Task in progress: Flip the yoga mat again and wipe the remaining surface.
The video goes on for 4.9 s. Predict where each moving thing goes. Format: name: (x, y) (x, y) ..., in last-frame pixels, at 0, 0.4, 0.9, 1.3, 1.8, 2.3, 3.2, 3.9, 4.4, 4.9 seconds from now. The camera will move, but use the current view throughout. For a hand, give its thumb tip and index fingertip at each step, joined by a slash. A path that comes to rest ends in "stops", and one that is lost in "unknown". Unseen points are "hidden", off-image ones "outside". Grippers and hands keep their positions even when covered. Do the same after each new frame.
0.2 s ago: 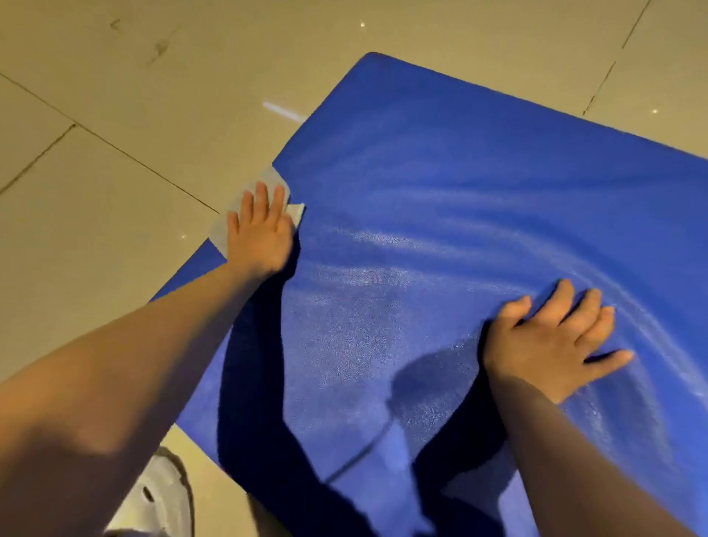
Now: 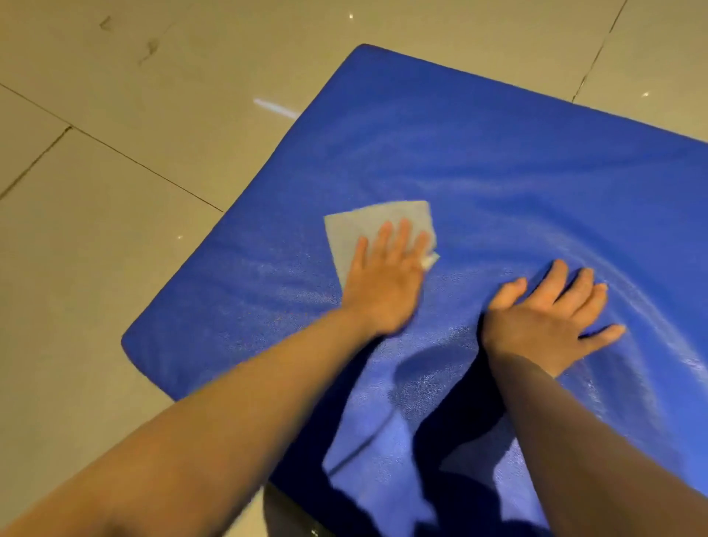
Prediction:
white wet wipe: (379, 249) (210, 294) (327, 376) (179, 333) (299, 433) (310, 366) (309, 367) (325, 497) stops
left hand: (420, 262)/(422, 227) (241, 295)/(228, 262) (371, 394)/(369, 347) (201, 334)/(189, 306) (337, 470)/(341, 405) (347, 370)/(343, 327) (348, 373)/(343, 321) (385, 528)/(396, 436) unknown
right hand: (526, 285)/(563, 268) (530, 287)/(566, 270) (528, 286)/(565, 269) (528, 286)/(566, 268) (529, 287)/(567, 268) (527, 284)/(564, 265) (474, 425)/(495, 391) outside unknown

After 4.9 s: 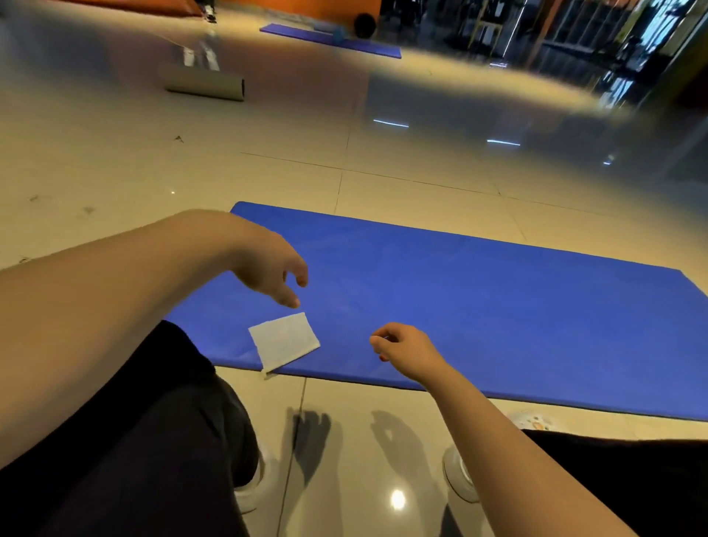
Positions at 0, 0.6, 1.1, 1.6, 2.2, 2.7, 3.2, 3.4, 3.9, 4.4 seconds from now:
white wet wipe: (284, 341) (284, 341) (295, 336) (419, 365) (385, 355) (316, 349) (432, 355) (372, 357) (447, 346) (339, 348)
left hand: (302, 302)/(306, 282) (292, 306)/(289, 306) (277, 329)/(272, 321) (299, 350)/(291, 347) (284, 347)/(273, 340) stops
right hand: (373, 337)/(372, 340) (336, 329)/(335, 326) (287, 337)/(289, 330) (406, 364)/(420, 361) (374, 350)/(382, 338) (302, 346)/(309, 333) (425, 345)/(442, 343) (362, 349)/(377, 344) (438, 336)/(457, 334) (311, 353)/(323, 340)

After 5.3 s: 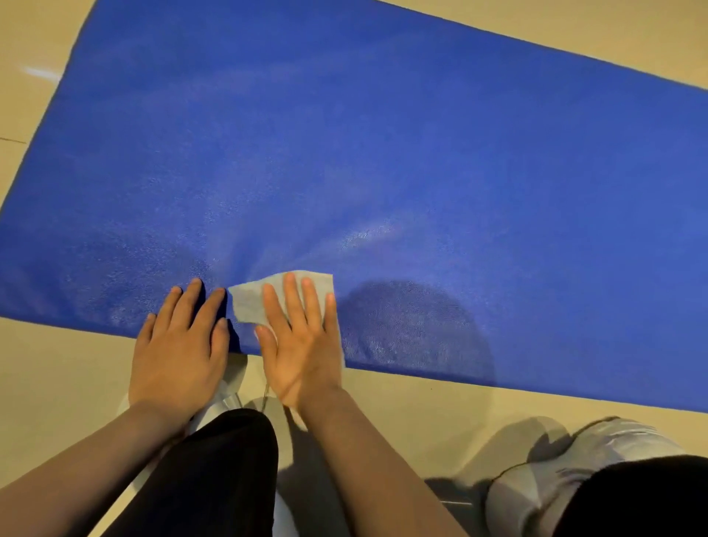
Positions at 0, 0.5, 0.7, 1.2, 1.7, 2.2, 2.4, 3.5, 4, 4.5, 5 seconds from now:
white wet wipe: (293, 316) (538, 309) (459, 294) (460, 296) (475, 296) (410, 312) (323, 287) (364, 225) (353, 201) (454, 228) (439, 219)
left hand: (222, 318)/(216, 295) (231, 326)/(215, 299) (251, 333)/(227, 299) (292, 367)/(332, 328) (319, 344)/(333, 344) (252, 321)/(256, 301) (244, 260)/(234, 228) (238, 265)/(229, 231) (241, 260)/(231, 230) (229, 268)/(221, 235) (227, 271)/(220, 238)
right hand: (260, 323)/(269, 287) (522, 297)/(543, 301) (430, 288)/(454, 275) (440, 293)/(453, 267) (463, 295)/(464, 268) (378, 314)/(398, 294) (296, 297)/(298, 273) (314, 239)/(330, 209) (317, 186)/(325, 163) (417, 208)/(430, 194) (411, 222)/(414, 209)

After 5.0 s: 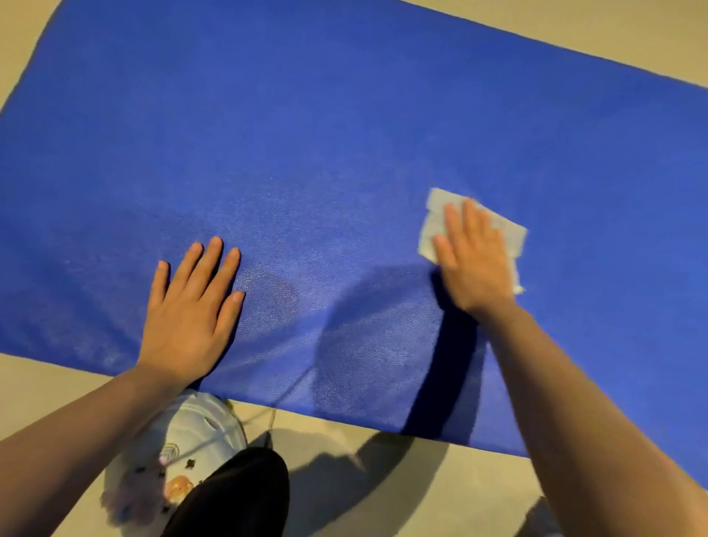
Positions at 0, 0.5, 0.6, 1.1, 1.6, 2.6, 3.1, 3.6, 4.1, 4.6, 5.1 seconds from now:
white wet wipe: (472, 240) (359, 283) (315, 295) (506, 382) (513, 408) (476, 320) (421, 298) (414, 291) (444, 272) (502, 186) (473, 222)
left hand: (235, 291)/(230, 252) (238, 289)/(230, 251) (237, 289)/(228, 250) (237, 290)/(229, 252) (236, 289)/(228, 251) (237, 288)/(230, 249) (237, 288)/(231, 250) (238, 287)/(230, 250) (247, 250)/(233, 222) (298, 160)/(279, 133) (300, 157)/(279, 129)
right hand: (441, 243)/(444, 227) (317, 293)/(325, 263) (270, 310)/(292, 271) (461, 363)/(492, 348) (483, 395)/(515, 381) (436, 299)/(462, 288) (366, 316)/(389, 258) (387, 288)/(384, 261) (417, 270)/(428, 232) (495, 164)/(518, 137) (442, 218)/(444, 187)

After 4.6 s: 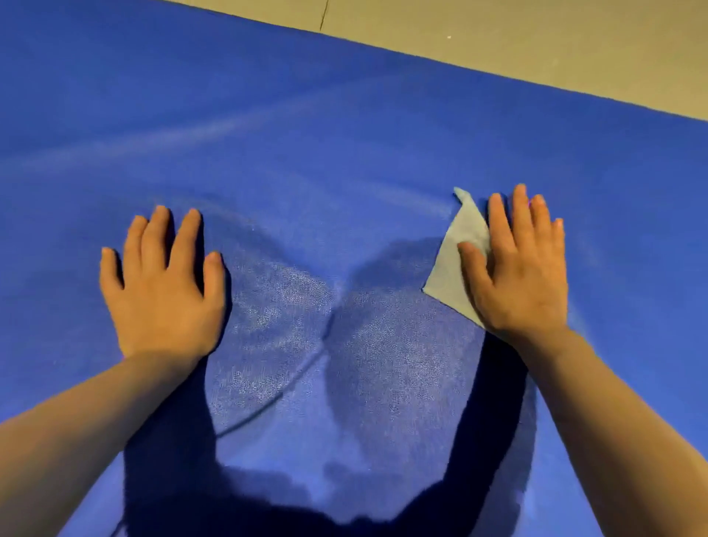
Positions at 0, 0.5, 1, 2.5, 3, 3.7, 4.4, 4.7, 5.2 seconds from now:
white wet wipe: (478, 266) (441, 325) (372, 324) (421, 319) (331, 228) (333, 194) (386, 101) (285, 80) (455, 114)
right hand: (466, 242)/(495, 203) (400, 323)/(403, 275) (397, 275)/(379, 295) (364, 336)/(376, 275) (284, 229)/(302, 188) (279, 201)/(296, 163) (338, 81)/(360, 51) (244, 83)/(248, 70) (420, 88)/(442, 70)

